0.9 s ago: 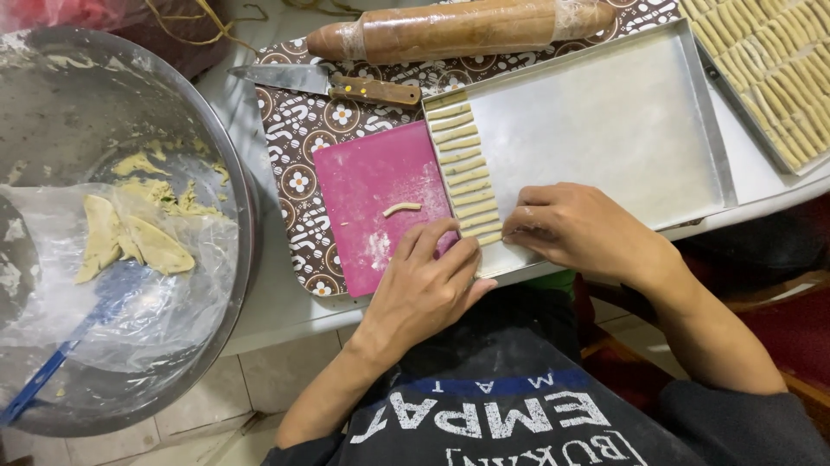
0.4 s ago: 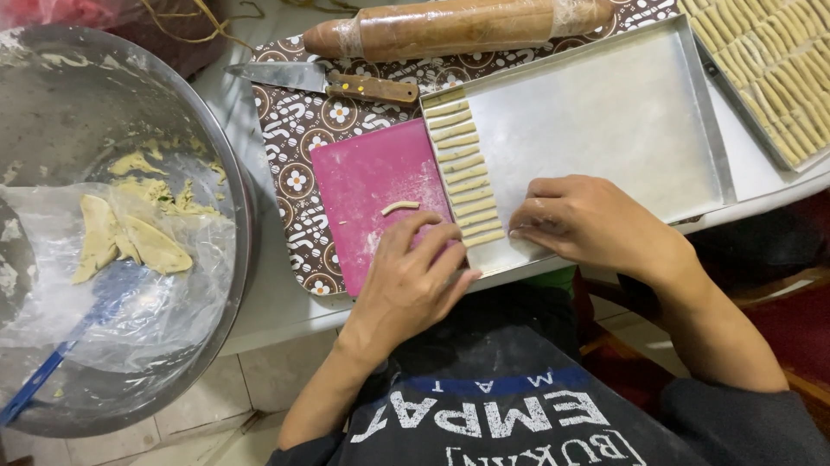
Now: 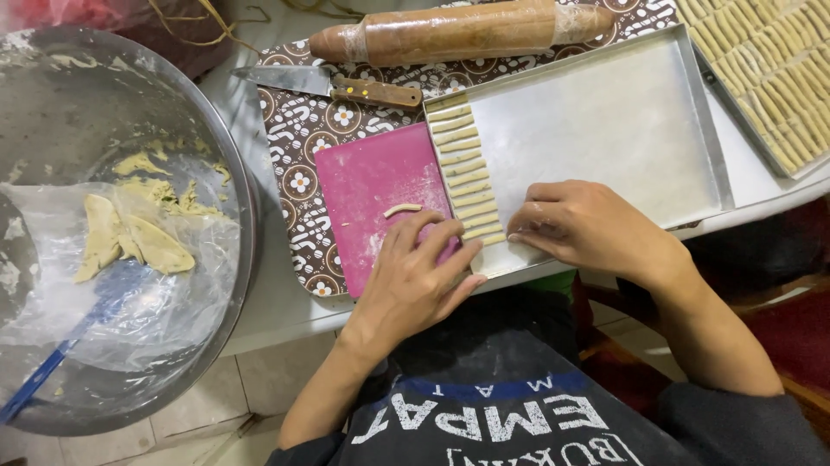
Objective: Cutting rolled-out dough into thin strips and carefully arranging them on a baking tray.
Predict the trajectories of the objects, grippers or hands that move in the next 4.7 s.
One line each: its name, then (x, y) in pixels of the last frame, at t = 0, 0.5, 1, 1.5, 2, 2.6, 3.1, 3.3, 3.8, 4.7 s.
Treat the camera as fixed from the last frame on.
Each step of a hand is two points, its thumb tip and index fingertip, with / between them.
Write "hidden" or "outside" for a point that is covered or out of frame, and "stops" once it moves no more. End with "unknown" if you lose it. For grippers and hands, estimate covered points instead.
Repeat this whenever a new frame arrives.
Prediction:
thin dough strip: (402, 208) (412, 209) (430, 226) (478, 244) (494, 252) stops
thin dough strip: hidden (397, 257) (397, 257) (397, 257) (397, 257) (397, 257) (397, 257) (397, 257) (405, 257) (418, 258)
left hand: (480, 269)/(473, 245) (417, 215)/(414, 201) (437, 230)/(440, 220) (485, 251)/(482, 209) (482, 264)/(480, 256) (499, 286)/(476, 268) (496, 284)/(476, 264) (496, 284)/(474, 266) (477, 280)/(470, 260) (416, 263)/(423, 253)
right hand: (517, 235)/(518, 232) (521, 225)/(523, 220) (506, 238)/(498, 223) (490, 252)/(479, 243) (518, 260)/(511, 248) (521, 254)/(515, 245) (509, 248)/(503, 242) (510, 248)/(503, 242) (512, 246)/(508, 240) (512, 246)/(512, 240)

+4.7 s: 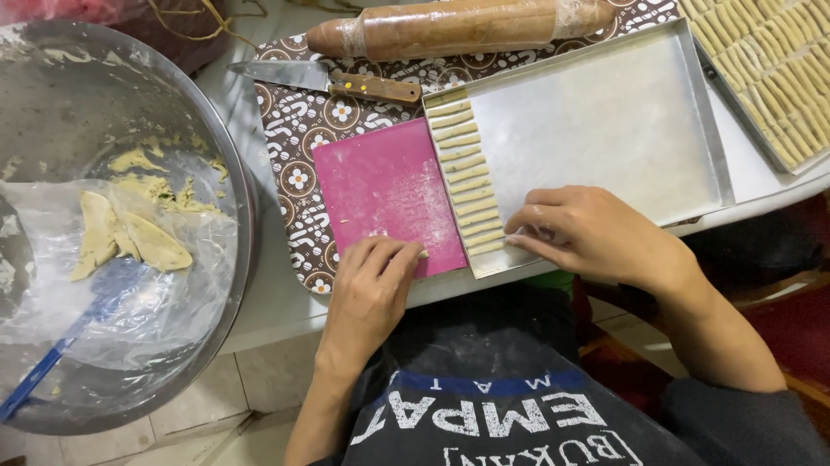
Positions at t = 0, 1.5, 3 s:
thin dough strip: (418, 254) (467, 253) (512, 260)
left hand: (415, 259)/(422, 249) (460, 255)/(452, 206) (505, 287)/(485, 265)
right hand: (512, 242)/(512, 236) (470, 265)/(458, 243) (535, 259)/(523, 252)

